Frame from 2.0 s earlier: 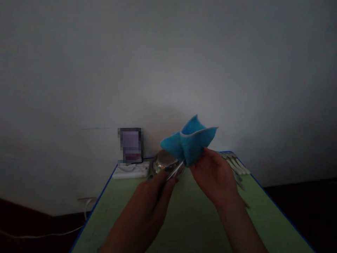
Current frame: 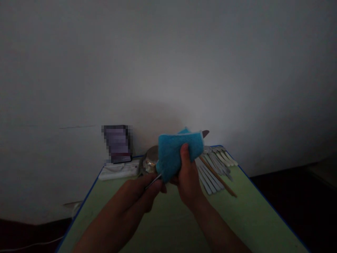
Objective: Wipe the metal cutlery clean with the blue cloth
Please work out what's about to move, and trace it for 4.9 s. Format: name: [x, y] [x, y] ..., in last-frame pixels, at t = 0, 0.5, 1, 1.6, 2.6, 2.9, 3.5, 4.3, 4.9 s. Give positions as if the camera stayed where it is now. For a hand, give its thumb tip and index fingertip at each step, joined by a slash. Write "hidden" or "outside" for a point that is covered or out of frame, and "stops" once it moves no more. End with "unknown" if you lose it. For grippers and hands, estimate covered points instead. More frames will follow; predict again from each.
blue cloth: [178, 152] [209, 139] [183, 150] [181, 150] [187, 147] [207, 140] [171, 152] [207, 145] [240, 165]
steel table knife: [161, 175] [182, 167] [165, 173] [164, 174] [175, 174] [182, 171] [164, 177] [199, 177] [193, 173]
left hand: [160, 183]/[165, 184] [152, 196]/[154, 201] [161, 183]/[164, 192] [157, 183]/[150, 205] [161, 199]/[147, 222] [149, 204]/[134, 231] [168, 185]/[158, 209] [196, 201]/[197, 214] [196, 183]/[197, 194]
right hand: [184, 145]/[174, 152] [218, 131]/[208, 143] [189, 144]/[177, 149] [184, 145]/[178, 145] [195, 140]/[186, 137] [216, 134]/[205, 130] [176, 148]/[169, 151] [213, 139]/[205, 139] [246, 161]/[237, 164]

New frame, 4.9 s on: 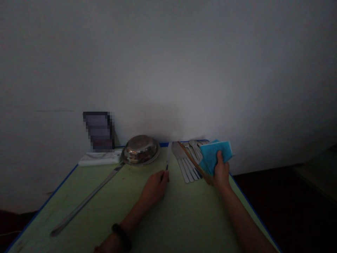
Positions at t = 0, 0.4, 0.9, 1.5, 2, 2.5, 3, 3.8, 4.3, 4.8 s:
blue cloth: [214, 155] [212, 155] [216, 155] [217, 156] [223, 156] [224, 155] [225, 155] [160, 183] [152, 184] [162, 179]
steel table knife: [168, 162] [176, 162] [177, 163] [182, 162] [185, 167] [191, 173] [184, 170] stops
steel table knife: [92, 195] [92, 195] [92, 195] [92, 195] [92, 195] [92, 195] [92, 195] [103, 185] [109, 198] [137, 190]
left hand: [169, 171]/[170, 181] [180, 165]/[174, 155] [178, 163]/[174, 156] [187, 163]/[180, 154] [195, 160]/[186, 149] [198, 161]/[189, 149] [198, 158]/[189, 149] [102, 191]/[101, 182] [88, 214]/[95, 209] [128, 202]/[132, 203]
right hand: [219, 151]/[213, 155] [217, 151]/[210, 156] [221, 152]/[214, 156] [224, 153]/[217, 155] [229, 153]/[222, 155] [231, 153]/[224, 155] [231, 153]/[224, 153] [167, 184]/[169, 171] [157, 194]/[157, 184] unknown

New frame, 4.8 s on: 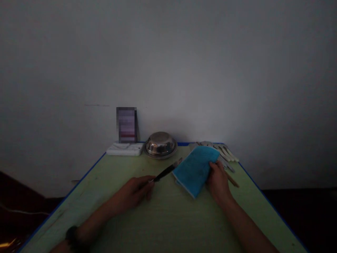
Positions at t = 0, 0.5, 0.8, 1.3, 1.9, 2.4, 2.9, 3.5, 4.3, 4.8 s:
blue cloth: [184, 170] [194, 166] [194, 162] [189, 166] [191, 166] [198, 165] [187, 166] [208, 158] [187, 157] [188, 124]
steel table knife: [156, 179] [176, 166] [177, 167] [183, 173] [181, 173] [180, 173] [188, 173] [195, 178] [181, 175] [174, 150]
left hand: [155, 184]/[156, 187] [172, 171]/[177, 171] [173, 176]/[175, 177] [178, 182]/[177, 192] [178, 181]/[176, 192] [177, 179]/[174, 189] [179, 191]/[180, 198] [179, 193]/[185, 187] [174, 187]/[177, 193] [160, 170]/[163, 162]

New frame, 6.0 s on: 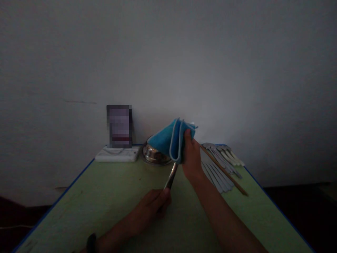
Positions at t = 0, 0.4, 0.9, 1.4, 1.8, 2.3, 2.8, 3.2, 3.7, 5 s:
blue cloth: [173, 140] [163, 155] [163, 154] [163, 154] [163, 154] [199, 136] [187, 139] [169, 158] [174, 148] [219, 189]
steel table knife: [174, 169] [169, 169] [185, 165] [184, 170] [172, 168] [192, 168] [181, 171] [173, 167] [176, 175] [185, 173]
left hand: [171, 188]/[164, 210] [170, 185]/[163, 207] [172, 190]/[167, 214] [176, 196]/[168, 217] [170, 183]/[166, 206] [177, 196]/[170, 220] [170, 188]/[165, 212] [167, 186]/[164, 206] [175, 190]/[168, 213] [144, 173]/[145, 188]
right hand: [187, 130]/[181, 145] [171, 144]/[170, 153] unknown

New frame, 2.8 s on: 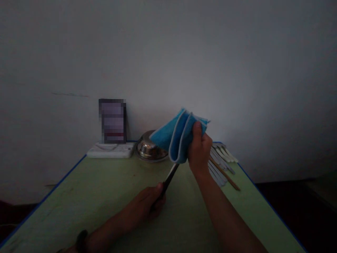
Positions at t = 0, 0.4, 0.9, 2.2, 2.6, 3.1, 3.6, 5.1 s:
blue cloth: [180, 135] [162, 154] [167, 144] [211, 183] [197, 193] [203, 185] [192, 193] [160, 147]
steel table knife: [175, 167] [167, 163] [169, 171] [178, 169] [168, 181] [174, 171] [165, 181] [162, 172]
left hand: [163, 184]/[157, 208] [160, 182]/[156, 202] [167, 186]/[160, 209] [136, 169]/[137, 184] [149, 184]/[148, 199] [136, 168]/[138, 187] [145, 178]/[144, 198] [160, 181]/[155, 204]
right hand: [197, 123]/[193, 142] [172, 139]/[175, 158] [182, 132]/[177, 144] [196, 173]/[202, 178] [177, 185]/[187, 189] [185, 175]/[195, 182] [172, 184]/[184, 188] [175, 137]/[166, 142]

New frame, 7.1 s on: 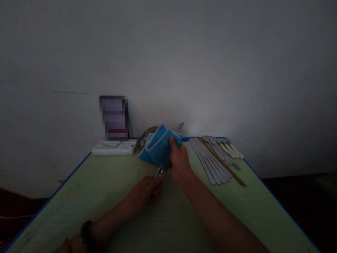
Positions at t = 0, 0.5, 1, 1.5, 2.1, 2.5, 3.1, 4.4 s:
blue cloth: [160, 147] [179, 136] [182, 133] [183, 129] [185, 125] [200, 114] [171, 126] [169, 112]
steel table knife: [161, 169] [173, 161] [176, 160] [159, 169] [167, 147] [178, 125] [157, 127] [153, 114]
left hand: [162, 174]/[155, 195] [164, 179]/[155, 201] [167, 183]/[157, 205] [163, 174]/[155, 195] [143, 156]/[139, 185] [147, 113]/[147, 130] [146, 118]/[143, 130] [133, 120]/[137, 113]
right hand: [172, 135]/[168, 138] [191, 127]/[185, 127] [195, 128]/[189, 129] unknown

